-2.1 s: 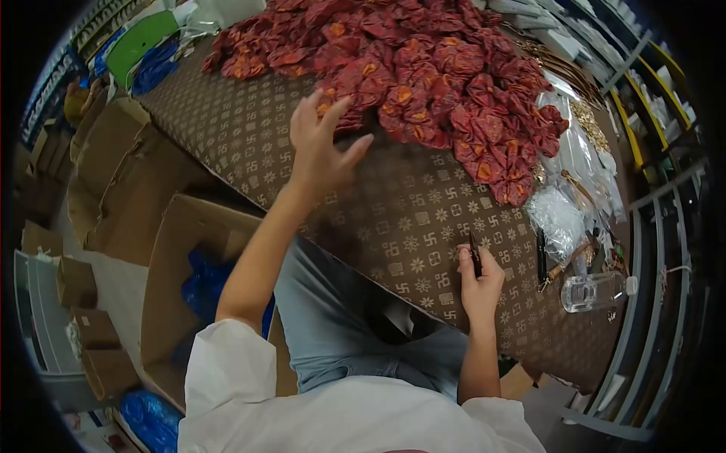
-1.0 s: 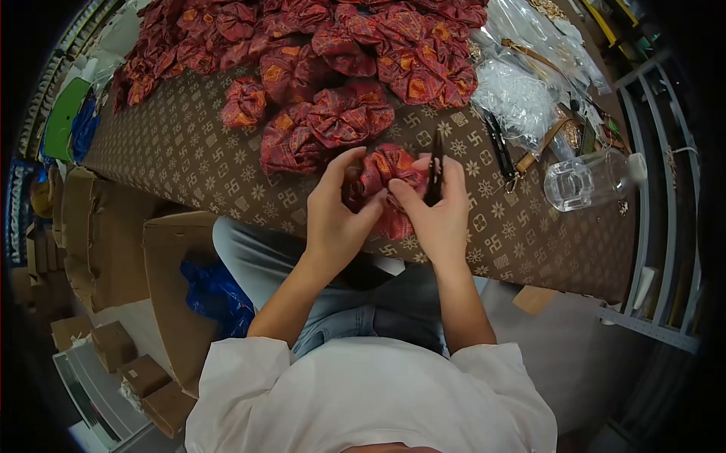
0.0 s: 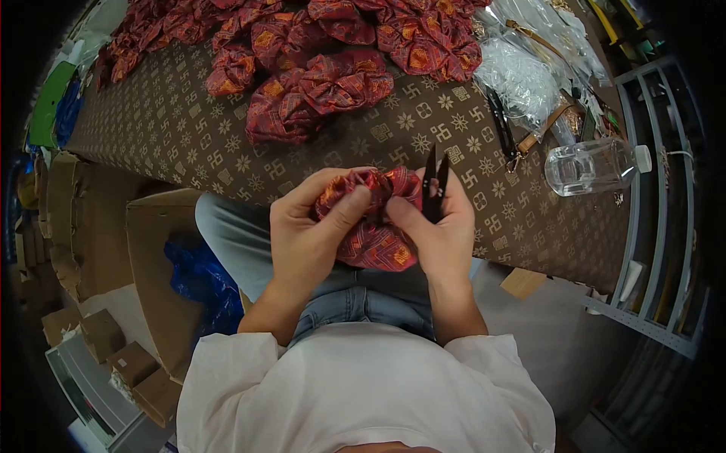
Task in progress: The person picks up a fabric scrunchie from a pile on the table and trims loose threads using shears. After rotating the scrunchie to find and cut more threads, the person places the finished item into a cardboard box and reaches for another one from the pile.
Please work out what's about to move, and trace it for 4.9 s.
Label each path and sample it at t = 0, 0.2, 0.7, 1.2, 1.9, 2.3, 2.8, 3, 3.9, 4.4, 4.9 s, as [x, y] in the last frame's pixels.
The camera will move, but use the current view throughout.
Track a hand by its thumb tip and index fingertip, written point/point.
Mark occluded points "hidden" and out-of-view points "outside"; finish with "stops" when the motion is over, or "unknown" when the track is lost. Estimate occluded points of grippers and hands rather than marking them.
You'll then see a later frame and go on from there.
black thread shears: [433, 188] [461, 176] [455, 182] [432, 201] [429, 184] [416, 182] [434, 195] [418, 214] [433, 202] [420, 213] [433, 207]
red patterned fabric scrunchie: [372, 219] [384, 223] [380, 229] [370, 221] [370, 232] [369, 234] [360, 224] [360, 227] [381, 246] [373, 258] [376, 246]
left hand: [360, 194]/[359, 173] [328, 185]/[359, 182] [346, 197]/[361, 170] [366, 198]/[364, 186] [357, 209]/[365, 199] [317, 173]/[346, 187] [326, 171]/[351, 195] [332, 182]/[351, 205] [403, 240]/[381, 204] [359, 205]/[364, 212] [359, 199]/[373, 203]
right hand: [387, 202]/[411, 183] [419, 193]/[422, 185] [420, 196]/[426, 196] [377, 215]/[407, 192] [408, 196]/[393, 189] [408, 194]/[390, 189] [404, 219]/[413, 187] [379, 222]/[391, 208] [403, 214]/[402, 223] [384, 244]/[389, 226] [397, 231]/[393, 213]

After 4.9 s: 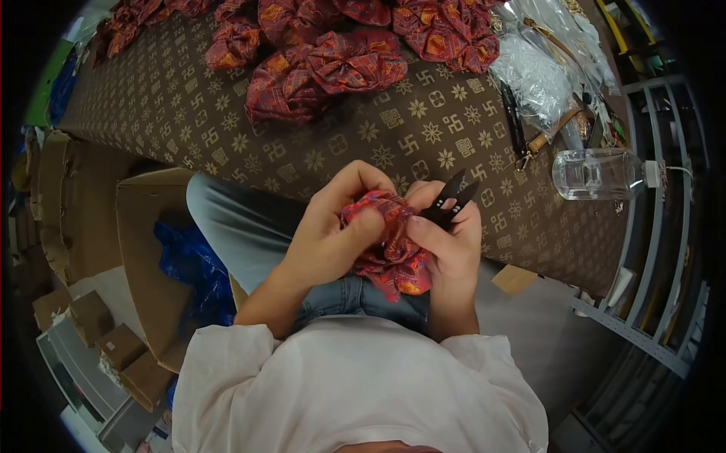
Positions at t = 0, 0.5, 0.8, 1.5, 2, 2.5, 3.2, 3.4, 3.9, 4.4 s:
black thread shears: [449, 203] [455, 192] [489, 186] [478, 186] [442, 196] [455, 214] [453, 223] [456, 221] [463, 216] [456, 221]
red patterned fabric scrunchie: [387, 241] [375, 203] [394, 200] [387, 196] [404, 179] [407, 182] [399, 183] [398, 187] stops
left hand: [373, 189]/[386, 194] [335, 167]/[344, 162] [322, 184]/[333, 178] [330, 184]/[339, 172] [379, 222]/[373, 217] [392, 205]/[374, 169] [394, 205]/[365, 154] [387, 204]/[365, 159] [392, 211]/[365, 166] [390, 211]/[362, 169]
right hand: [409, 226]/[405, 206] [420, 199]/[420, 189] [465, 197]/[453, 192] [449, 195]/[446, 182] [423, 207]/[408, 204] [416, 213]/[415, 207] [405, 221]/[412, 213] [404, 226]/[411, 218] [422, 217]/[419, 219] [419, 219]/[420, 218]

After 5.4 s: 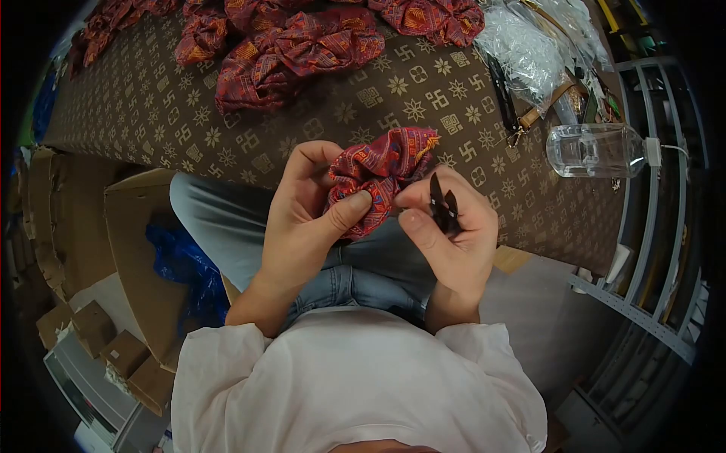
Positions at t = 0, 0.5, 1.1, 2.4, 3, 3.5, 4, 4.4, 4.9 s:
black thread shears: [444, 208] [463, 200] [392, 206] [393, 205] [402, 204] [394, 204] [387, 206] [387, 205] [398, 206]
red patterned fabric scrunchie: [380, 179] [369, 187] [364, 180] [360, 176] [360, 175] [350, 172] [342, 170] stops
left hand: [365, 194]/[344, 152] [361, 195]/[338, 156] [358, 194]/[328, 158] [359, 198]/[321, 161] [361, 199]/[322, 162] [363, 200]/[311, 165] [360, 209]/[299, 174] [361, 205]/[296, 170] [355, 203]/[291, 171]
right hand: [404, 210]/[409, 204] [423, 201]/[417, 197] [378, 226]/[397, 182] [379, 223]/[399, 181] [388, 222]/[406, 183] [382, 223]/[401, 179] [382, 222]/[399, 184] [383, 220]/[398, 186] [390, 221]/[409, 182]

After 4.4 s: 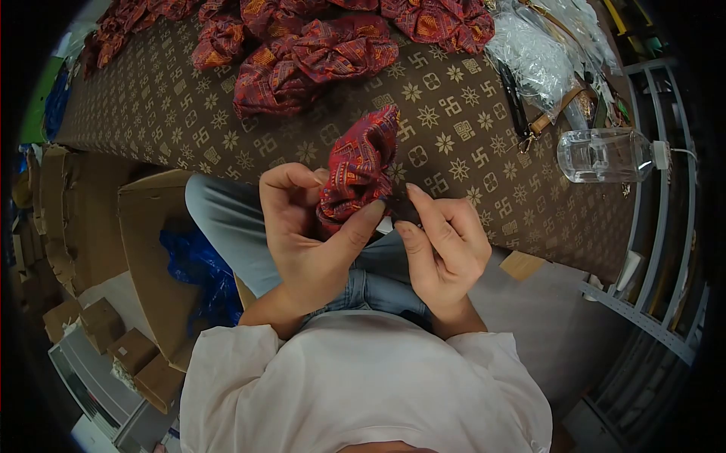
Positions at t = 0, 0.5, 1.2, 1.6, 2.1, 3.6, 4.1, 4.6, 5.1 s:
black thread shears: [402, 208] [413, 209] [460, 205] [433, 212] [445, 211] [406, 217] [459, 202] [437, 190] [490, 176]
red patterned fabric scrunchie: [358, 172] [356, 171] [391, 198] [388, 197] [388, 209] [370, 226] [379, 219] [385, 206] [400, 216]
left hand: [376, 208]/[315, 173] [371, 206]/[309, 174] [382, 195]/[383, 161] [380, 197]/[377, 165] [404, 238]/[403, 204] [370, 209]/[375, 211] [375, 212]/[379, 210] [368, 218]/[378, 212] [344, 248]/[354, 222]
right hand: [398, 223]/[413, 190] [405, 224]/[423, 186] [416, 193]/[419, 187] [401, 214]/[411, 195] [412, 221]/[419, 212] [405, 233]/[411, 195] [439, 215]/[443, 172] [410, 190]/[414, 170] [457, 179]/[453, 174]

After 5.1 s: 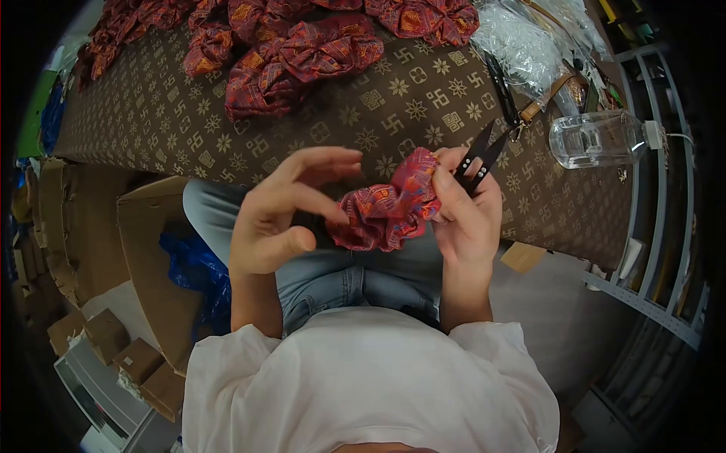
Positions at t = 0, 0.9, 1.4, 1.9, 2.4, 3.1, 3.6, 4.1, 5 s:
black thread shears: [478, 162] [463, 173] [454, 142] [469, 140] [452, 199] [452, 141] [456, 152] [412, 170] [420, 176]
red patterned fabric scrunchie: [389, 207] [344, 179] [366, 193] [376, 193] [358, 197] [356, 210] [365, 206] [345, 215] [313, 188]
left hand: [333, 240]/[343, 214] [283, 162]/[307, 158] [306, 149]/[335, 149] [296, 147]/[321, 174] [318, 151]/[350, 169] [301, 153]/[341, 148] [318, 157]/[347, 181] [298, 159]/[345, 174] [277, 149]/[292, 135]
right hand: [444, 167]/[440, 162] [408, 172]/[426, 170] [439, 164]/[419, 159] [462, 162]/[428, 133] [376, 207]/[409, 154] [446, 148]/[428, 151] [435, 157]/[430, 165] [381, 189]/[382, 178] [376, 210]/[380, 177]

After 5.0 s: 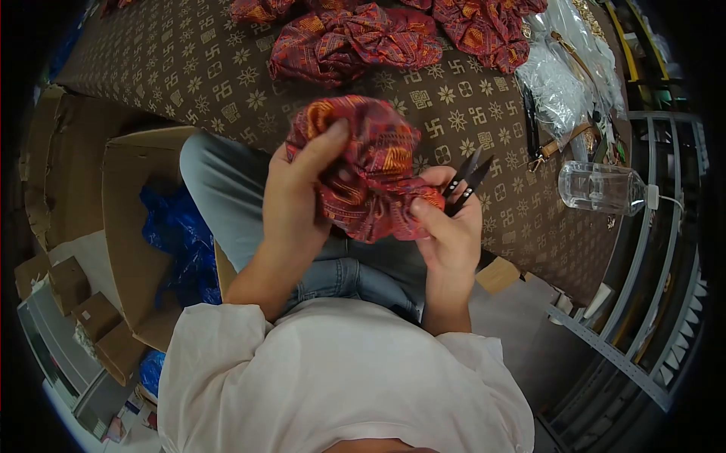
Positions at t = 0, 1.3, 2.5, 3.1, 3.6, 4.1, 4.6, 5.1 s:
black thread shears: [464, 185] [500, 178] [490, 194] [510, 182] [457, 156] [455, 157] [457, 160] [483, 164]
red patterned fabric scrunchie: [363, 170] [406, 210] [411, 208] [426, 201] [129, 201] [189, 255] hidden hidden
red patterned fabric scrunchie: [310, 52] [310, 52] [310, 52] [310, 52] [310, 52] [310, 52] [310, 52] [389, 149]
left hand: [344, 120]/[359, 111] [363, 159]/[384, 153] [380, 154]/[402, 149] [415, 259]/[413, 146] [142, 202]/[129, 201] [162, 264]/[174, 266] [151, 144]/[146, 139] [355, 144]/[363, 140]
right hand: [416, 206]/[424, 176] [476, 202]/[468, 173] [448, 192]/[451, 172] [473, 183]/[471, 167] [429, 151]/[417, 146] [426, 153]/[418, 154] [427, 156]/[420, 157] [446, 160]/[447, 140]

